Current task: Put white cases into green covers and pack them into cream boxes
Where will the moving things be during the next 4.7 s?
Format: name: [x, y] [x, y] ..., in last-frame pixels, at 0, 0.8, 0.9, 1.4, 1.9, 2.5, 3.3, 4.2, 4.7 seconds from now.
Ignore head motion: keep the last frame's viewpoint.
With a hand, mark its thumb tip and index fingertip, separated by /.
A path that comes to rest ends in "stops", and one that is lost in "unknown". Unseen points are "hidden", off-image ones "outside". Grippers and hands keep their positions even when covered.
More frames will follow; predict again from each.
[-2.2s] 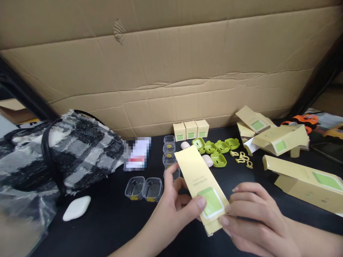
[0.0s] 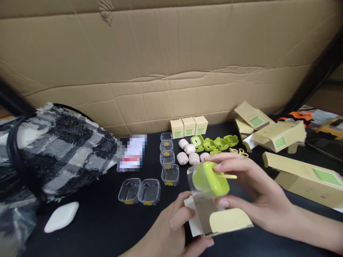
cream box with green picture: [213, 216] [214, 230] [213, 231] [212, 221] [209, 216] [209, 211] stops
clear container with green cover: [209, 181] [211, 208] [210, 209] [207, 211] [205, 208] [201, 196] hidden hidden hidden
left hand: [210, 245]/[207, 217] [206, 239]/[195, 211] [207, 241]/[193, 212] [206, 238]/[197, 212] [200, 234]/[195, 202] [203, 246]/[202, 211] [206, 253]/[190, 195] [204, 243]/[197, 197] [205, 241]/[197, 197]
right hand: [219, 197]/[216, 173] [223, 229]/[212, 212] [220, 226]/[209, 212] [217, 210]/[209, 214] [232, 230]/[214, 192] [225, 219]/[218, 192] [212, 197]/[204, 193] [215, 205]/[198, 191] [219, 244]/[199, 192]

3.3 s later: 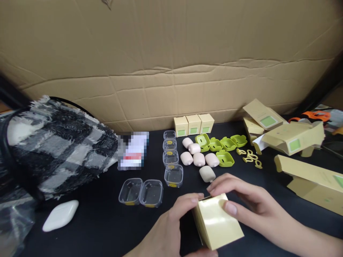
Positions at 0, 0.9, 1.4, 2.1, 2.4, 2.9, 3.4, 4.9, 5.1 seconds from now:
cream box with green picture: [218, 221] [216, 223] [216, 221] [233, 229] [237, 118] [220, 122] stops
green cover: [226, 158] [226, 158] [226, 158] [226, 158] [226, 158] [226, 158] [226, 158] [206, 229] [207, 230]
left hand: outside/[197, 203] [211, 254]/[205, 204] [212, 252]/[205, 204] outside/[192, 197] [203, 250]/[199, 201] [199, 231]/[201, 204] unknown
right hand: [221, 204]/[213, 199] [226, 215]/[206, 197] outside/[206, 197] [236, 227]/[210, 184] [233, 115]/[228, 106] [218, 119]/[214, 115] [217, 121]/[213, 115] [242, 149]/[244, 156] [241, 150]/[241, 157]

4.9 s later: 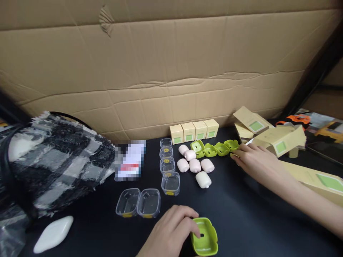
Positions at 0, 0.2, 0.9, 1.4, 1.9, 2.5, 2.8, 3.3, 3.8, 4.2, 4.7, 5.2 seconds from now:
green cover: [205, 237] [206, 239] [204, 233] [204, 230] [203, 227] [204, 228] [204, 227] [203, 227] [204, 223] [207, 223] [215, 234] [214, 230]
small yellow loop: hidden hidden [223, 204] [205, 223] [205, 225] [208, 227] [208, 226] hidden hidden hidden [197, 227] [197, 221]
left hand: outside/[199, 239] outside/[200, 243] outside/[204, 226] [201, 253]/[199, 208] [204, 248]/[204, 212] [206, 248]/[206, 211] [206, 245]/[208, 210] [206, 244]/[209, 210] [195, 226]/[201, 218] [196, 219]/[201, 223] [193, 235]/[198, 236] [194, 224]/[198, 231]
right hand: [235, 153]/[238, 160] [234, 155]/[236, 161] [227, 201]/[225, 202] [218, 229]/[211, 235] [216, 231]/[207, 238] [216, 227]/[209, 233] [216, 228]/[206, 233] [212, 225]/[206, 235] [214, 227]/[207, 234] outside/[197, 196] [220, 255]/[204, 217] [222, 243]/[211, 207]

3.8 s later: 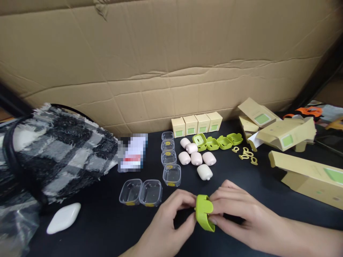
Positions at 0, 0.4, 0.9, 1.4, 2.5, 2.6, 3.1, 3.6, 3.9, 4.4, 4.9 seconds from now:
green cover: [204, 213] [206, 212] [214, 223] [214, 219] [196, 218] [194, 218] [197, 213] [195, 214] [198, 216] [202, 225] [201, 229]
white rounded case: [210, 158] [210, 158] [210, 158] [210, 158] [210, 158] [209, 160] [217, 151] [198, 206] [198, 209] [204, 221] [202, 225]
left hand: [195, 215]/[200, 207] [196, 209]/[200, 213] [192, 223]/[198, 224] [194, 213]/[198, 219] unknown
right hand: [213, 216]/[207, 223] [216, 245]/[198, 188] [219, 242]/[203, 207] [221, 231]/[211, 198] [207, 147]/[202, 147] [206, 150]/[203, 151] [216, 156]/[214, 148] [207, 213]/[191, 205] [201, 223]/[188, 206] [202, 224]/[189, 216] [205, 230]/[191, 226]

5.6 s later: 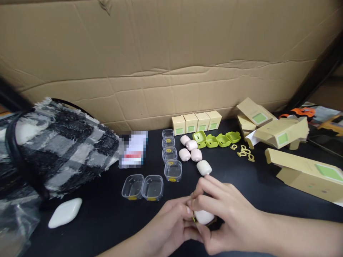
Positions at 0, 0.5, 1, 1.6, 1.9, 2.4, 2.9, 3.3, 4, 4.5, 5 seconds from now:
green cover: [203, 217] [198, 204] [228, 166] [221, 166] [215, 179] [205, 200] [202, 203] [202, 203] [200, 184] stops
small yellow loop: hidden hidden hidden [235, 164] [225, 171] [208, 192] [202, 194] [203, 198] [201, 181] [201, 181] hidden
white rounded case: [204, 214] [197, 199] [226, 161] [213, 171] [208, 188] hidden hidden hidden hidden hidden hidden
clear plastic container: [153, 188] [153, 188] [154, 193] [171, 209] [197, 203] [196, 208] [195, 209] [194, 208] [200, 194] [200, 194] hidden
cream box with green picture: [307, 176] [307, 176] [307, 176] [307, 176] [307, 176] [307, 176] [307, 176] [307, 176] [307, 176] [309, 164] [201, 220]
left hand: [199, 211]/[205, 209] [187, 193]/[210, 208] [165, 210]/[176, 199] [167, 219]/[175, 194] [200, 223]/[200, 188] [202, 221]/[199, 194] [205, 222]/[199, 193] [202, 222]/[199, 195] [189, 207]/[191, 180] [186, 211]/[185, 187] [164, 230]/[184, 182]
right hand: [206, 221]/[194, 214] [208, 221]/[194, 192] [224, 178]/[221, 154] [219, 180]/[208, 156] [216, 194]/[211, 166] [208, 214]/[193, 186] [205, 217]/[190, 194] [204, 213]/[191, 195] [264, 159]/[258, 151] [296, 175]/[284, 148] [219, 217]/[189, 226]

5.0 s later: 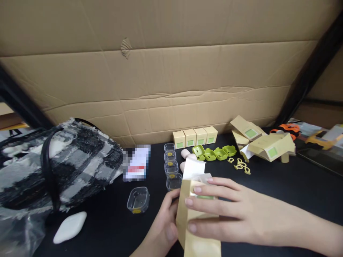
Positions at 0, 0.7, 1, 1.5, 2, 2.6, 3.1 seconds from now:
cream box with green picture: [199, 214] [199, 217] [198, 218] [201, 219] [199, 220] stops
left hand: [171, 231]/[186, 193] [188, 230]/[180, 180] [190, 237]/[187, 190] [192, 242]/[179, 187] [189, 242]/[180, 185] [191, 247]/[184, 192] [192, 248]/[188, 194]
right hand: [216, 221]/[191, 229] [209, 200]/[198, 174] [207, 206]/[195, 185] [216, 214]/[204, 183] [216, 213]/[201, 189] [217, 217]/[202, 199] [217, 218]/[201, 200]

